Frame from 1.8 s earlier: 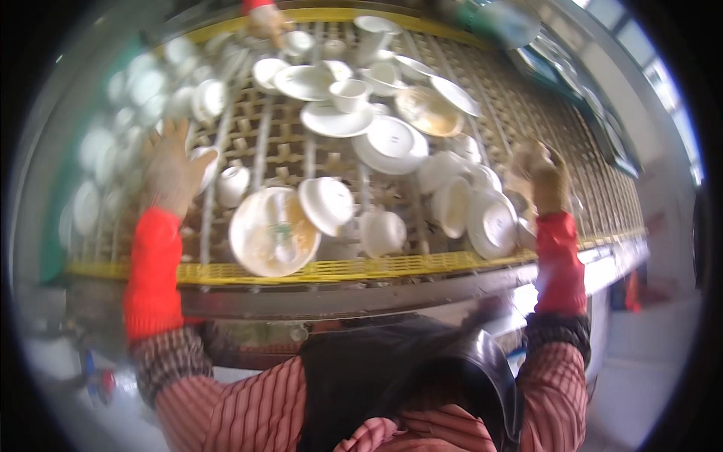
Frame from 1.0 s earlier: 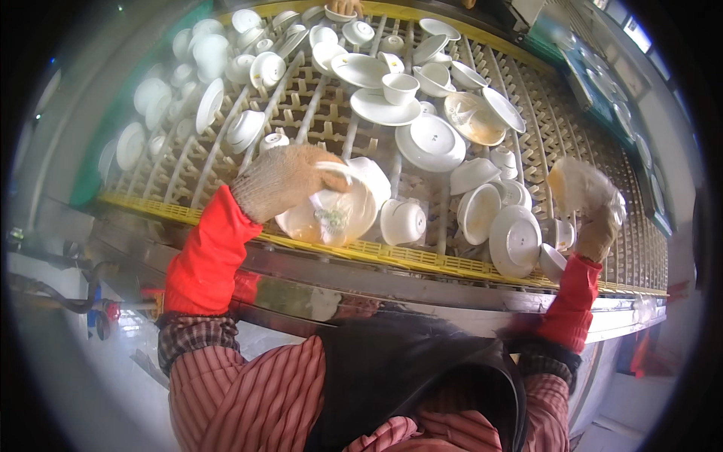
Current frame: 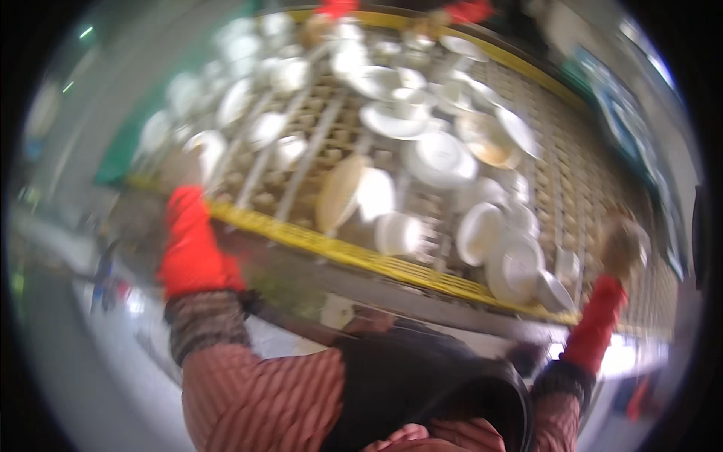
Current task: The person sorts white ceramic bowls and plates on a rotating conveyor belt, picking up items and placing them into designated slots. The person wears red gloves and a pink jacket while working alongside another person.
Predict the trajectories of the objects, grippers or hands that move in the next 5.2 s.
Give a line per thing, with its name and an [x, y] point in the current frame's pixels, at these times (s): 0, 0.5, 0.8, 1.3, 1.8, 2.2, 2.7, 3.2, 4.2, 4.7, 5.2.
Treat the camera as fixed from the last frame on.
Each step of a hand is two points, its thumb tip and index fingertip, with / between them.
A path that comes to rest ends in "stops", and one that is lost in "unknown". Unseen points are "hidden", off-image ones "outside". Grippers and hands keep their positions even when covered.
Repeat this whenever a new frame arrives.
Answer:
clear plastic wrap: [627, 240] [531, 165] [481, 158] [534, 151] [626, 368] hidden hidden hidden hidden hidden hidden
white plate: [203, 156] [186, 169] stops
stained white plate: [341, 194] [341, 194] [341, 194] [341, 194] [310, 193] [301, 152] [404, 145] [432, 130] [386, 124] [274, 86] [272, 102]
clear plastic wrap: hidden hidden hidden hidden hidden hidden hidden hidden [407, 227] [653, 312] [653, 312]
white plate: hidden hidden hidden hidden hidden hidden hidden hidden [366, 94] [366, 94] [382, 109]
left hand: [203, 145]/[179, 149] [476, 203]/[452, 166] [444, 166]/[444, 140] [493, 178]/[487, 134] [333, 195]/[299, 178] [268, 137]/[254, 143] [391, 136]/[376, 127] [412, 125]/[415, 110] [380, 103]/[371, 102] [277, 91]/[260, 90] [387, 110]/[359, 104]
right hand: [605, 228]/[614, 217] [495, 163]/[512, 131] [488, 170]/[485, 151] [548, 171]/[546, 160] [621, 350]/[630, 351] [607, 364]/[616, 359] [399, 168]/[438, 113] [408, 175]/[408, 168] [455, 237]/[459, 215] [637, 286]/[626, 277] [454, 202]/[450, 158]

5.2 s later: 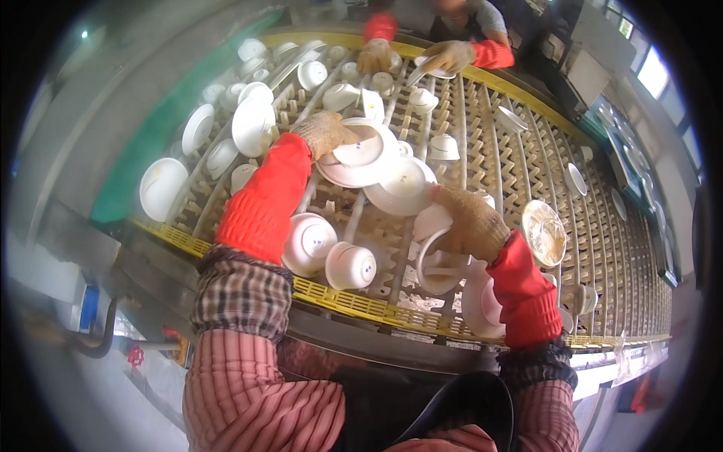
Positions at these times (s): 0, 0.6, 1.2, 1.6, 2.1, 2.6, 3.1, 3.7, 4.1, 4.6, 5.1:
white plate: [357, 149] [304, 106] [302, 118] stops
white plate: [348, 172] [348, 172] [396, 210] [359, 152] [337, 157] stops
white plate: [401, 185] [401, 185] [401, 185] [401, 185] [398, 181] [347, 169] [376, 182] stops
white bowl: [307, 243] [307, 243] [307, 243] [307, 243] [307, 243] [307, 239] [306, 236] [325, 245] [316, 247] stops
white bowl: [441, 262] [465, 261] [458, 263] [509, 148] [493, 155] [493, 155] [493, 155] [493, 155] hidden hidden hidden
small white bowl: hidden hidden hidden [436, 253] [436, 253] [436, 253] [436, 253] [456, 255] [453, 187] [443, 218] [443, 218]
white bowl: [432, 221] [432, 221] [432, 221] [432, 221] [432, 221] [432, 221] [432, 221] [432, 221] [436, 276] stops
brown-stained white plate: [543, 233] [543, 233] [543, 233] [543, 233] [549, 229] [553, 228] [587, 245] stops
large white plate: [486, 299] [486, 299] [486, 299] [486, 299] [486, 299] [486, 299] [486, 299] [486, 299] [486, 299] [511, 310] [515, 294]
small white cup: [537, 285] [537, 285] [537, 285] [537, 285] [537, 285] [537, 285] hidden hidden hidden [535, 276] [537, 241]
left hand: [370, 139]/[343, 130] [314, 99]/[294, 97] [389, 244]/[389, 175] [356, 172]/[344, 157] [371, 191]/[396, 160] [353, 166]/[321, 159] [371, 272]/[346, 232] [373, 225]/[357, 198] [451, 282]/[437, 249] [483, 313]/[513, 279] [509, 293]/[512, 257]
right hand: [433, 241]/[431, 195] [470, 243]/[460, 216] [467, 247]/[454, 229] [524, 157]/[516, 122] [510, 226]/[516, 201] [534, 233]/[541, 201] [523, 254]/[537, 216] [474, 241]/[462, 216] [494, 185]/[497, 146] [524, 296]/[532, 254] [526, 252]/[523, 227]

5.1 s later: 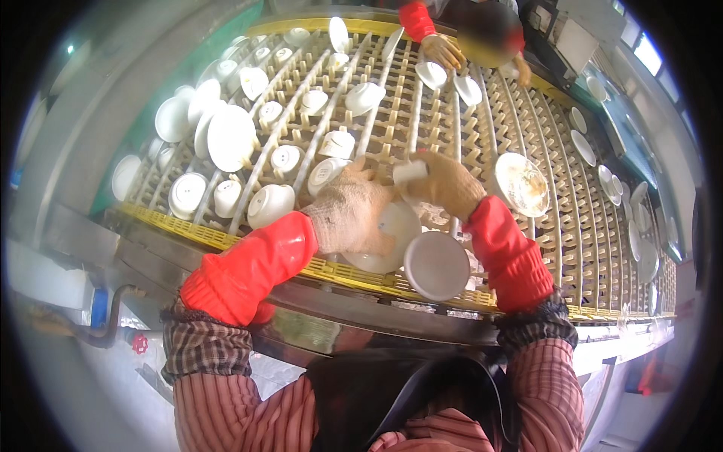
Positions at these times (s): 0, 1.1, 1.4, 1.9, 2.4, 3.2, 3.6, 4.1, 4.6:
brown-stained white plate: [522, 184] [546, 186] [560, 212] [555, 193] [556, 197] [538, 195] [550, 209] [603, 256] [587, 263]
large white plate: [382, 235] [362, 214] [373, 208] [391, 199] stops
white bowl: [436, 266] [436, 266] [436, 266] [431, 210] [429, 203] stops
small white cup: [410, 172] [393, 150] [393, 150] [393, 150] [393, 150] hidden hidden hidden hidden
small white cup: [508, 244] [508, 244] [508, 244] [508, 244] [504, 240] [478, 207] [463, 190] stops
left hand: [384, 237]/[388, 196] [367, 189]/[355, 176] [450, 285]/[450, 227] [454, 208]/[434, 177] [510, 263]/[509, 220] [521, 182]/[519, 177] [536, 196]/[529, 188] [607, 244]/[586, 239] [597, 249]/[587, 243]
right hand: [399, 186]/[407, 162] [532, 196]/[540, 201] [557, 197]/[560, 203] [539, 204]/[540, 198] [551, 195]/[545, 195] [518, 220]/[517, 203] [561, 237]/[560, 203] [598, 240]/[608, 218] [580, 269]/[582, 265]

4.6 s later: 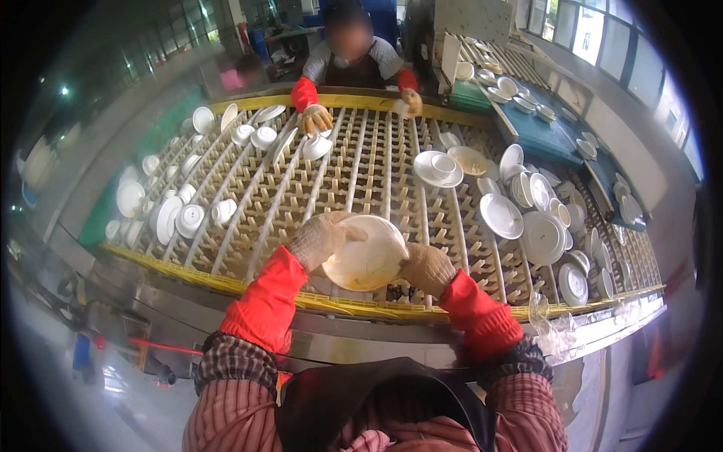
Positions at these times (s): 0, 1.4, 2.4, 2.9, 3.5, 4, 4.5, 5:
clear plastic wrap: [551, 325] [551, 325] [551, 325] [597, 365] hidden hidden hidden hidden
brown-stained white plate: [365, 252] [248, 195] [263, 208] stops
stained plastic wrap: hidden [442, 218] [584, 379] hidden hidden hidden hidden hidden
white plate: [502, 216] [502, 216] [502, 216] [502, 216] [494, 216] [315, 195] [309, 210] [309, 210]
large white plate: [542, 237] [542, 237] [542, 237] [542, 237] [531, 239] [536, 223] [462, 228] [373, 218]
left hand: [361, 231]/[360, 230] [257, 197]/[242, 198] [438, 283]/[449, 260] [457, 272]/[467, 253] [473, 222]/[479, 210] [318, 216]/[305, 219] [447, 244]/[440, 208] [391, 209]/[368, 189]
right hand: [391, 267]/[405, 264] [461, 213]/[463, 203] [611, 344]/[618, 336] [609, 373]/[614, 381] [541, 235]/[551, 232] [544, 219]/[546, 211] [499, 214]/[482, 199] [481, 226]/[491, 210]

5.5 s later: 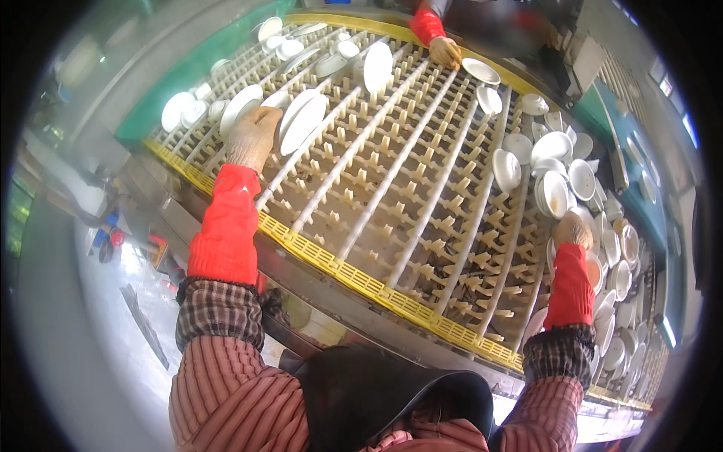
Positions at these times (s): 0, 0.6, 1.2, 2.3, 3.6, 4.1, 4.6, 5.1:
white plate: [563, 249] [565, 260] [463, 162] [375, 98] stops
white plate: hidden hidden hidden [568, 254] [497, 176] [397, 138] stops
small white cup: [586, 254] [586, 254] [586, 254] [586, 254] [345, 226] [344, 234] stops
stained white bowl: hidden hidden hidden [489, 303] [489, 303] [489, 303] [459, 273] [394, 208]
white bowl: hidden hidden hidden [541, 179] hidden [545, 183] [551, 198] [478, 149]
left hand: [276, 109]/[271, 112] [284, 102]/[267, 113] [313, 132]/[295, 116] [373, 192]/[370, 168] [360, 178]/[352, 188] [445, 253]/[464, 211] [470, 264]/[476, 253] [413, 200]/[390, 178]
right hand: [559, 221]/[567, 219] [564, 236]/[572, 238] [490, 140]/[486, 134] [550, 244]/[581, 228] [510, 185]/[515, 172] [517, 209]/[537, 180] [532, 221]/[532, 216] [508, 157]/[500, 152]

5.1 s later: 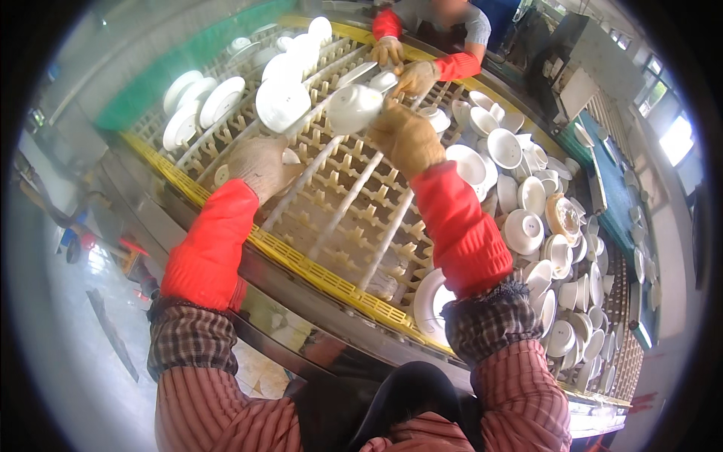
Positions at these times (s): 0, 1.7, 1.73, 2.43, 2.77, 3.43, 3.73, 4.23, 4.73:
white bowl: [355, 108] [344, 157] stops
large white plate: [435, 307] [449, 305] [448, 305] [456, 303] [373, 168] [365, 175] [365, 175] [365, 175] [369, 168]
white bowl: hidden [512, 226] [511, 223] [481, 171] [459, 159] stops
stained white bowl: hidden [491, 301] [491, 301] [491, 301] [491, 301] [486, 290] [487, 267] [291, 213] [289, 219]
small white cup: hidden hidden hidden hidden hidden [527, 276] [526, 280] [495, 182] [411, 226]
left hand: [299, 162]/[282, 144] [418, 298]/[456, 268] [420, 297]/[454, 262] [468, 306]/[469, 277] [404, 168]/[381, 145] [476, 303]/[490, 270] [493, 245]/[496, 225] [296, 181]/[274, 176] [392, 196]/[363, 172]
right hand: [389, 115]/[387, 115] [498, 214]/[521, 198] [498, 214]/[520, 197] [509, 162]/[499, 163] [510, 239]/[525, 227] [522, 281]/[538, 259] [533, 276]/[532, 271] [514, 221]/[536, 185] [510, 296]/[518, 270]

